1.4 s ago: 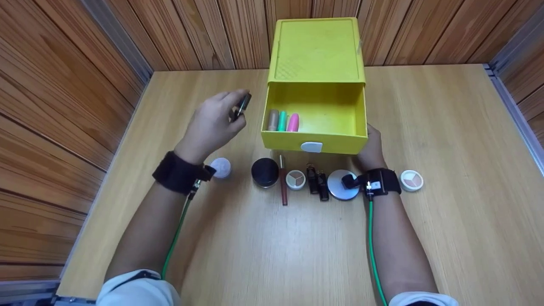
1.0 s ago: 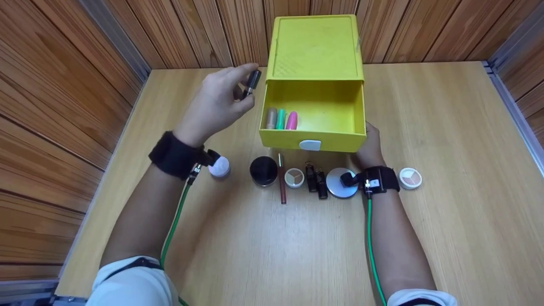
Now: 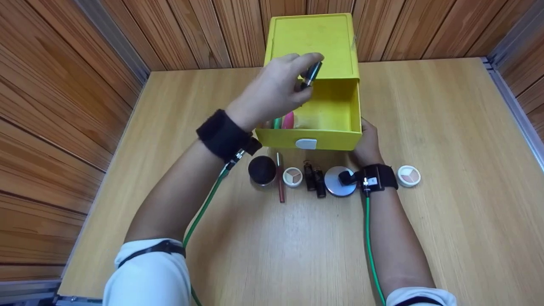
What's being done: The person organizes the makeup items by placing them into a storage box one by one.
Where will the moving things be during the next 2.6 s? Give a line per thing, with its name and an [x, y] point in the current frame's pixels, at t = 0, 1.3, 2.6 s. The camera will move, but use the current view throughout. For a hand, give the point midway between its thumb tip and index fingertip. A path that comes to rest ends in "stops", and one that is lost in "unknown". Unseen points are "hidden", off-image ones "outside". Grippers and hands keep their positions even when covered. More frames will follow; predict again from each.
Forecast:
black lipstick with gold band: hidden [305, 109] [296, 124]

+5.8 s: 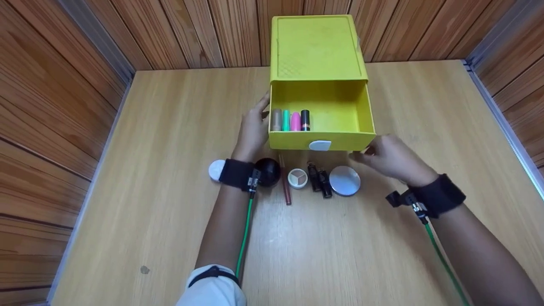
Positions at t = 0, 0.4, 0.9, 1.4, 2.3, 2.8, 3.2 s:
black patterned lipstick with clear top: [325, 184] [325, 184] [324, 180] [326, 179] [327, 193] [331, 161] [330, 139]
right hand: [355, 151] [325, 173] [318, 180] [317, 181] [318, 190] [327, 157] [332, 135]

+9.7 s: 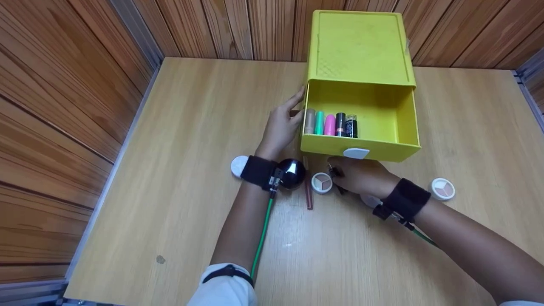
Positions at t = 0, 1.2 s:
black patterned lipstick with clear top: [338, 179] [344, 193]

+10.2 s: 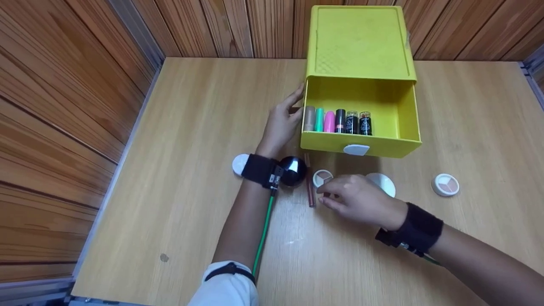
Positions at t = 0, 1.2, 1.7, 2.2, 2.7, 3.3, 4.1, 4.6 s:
red lip gloss with silver cap: [309, 181] [311, 178] [323, 183] [325, 188] [331, 193] [341, 192] [372, 165] [392, 119]

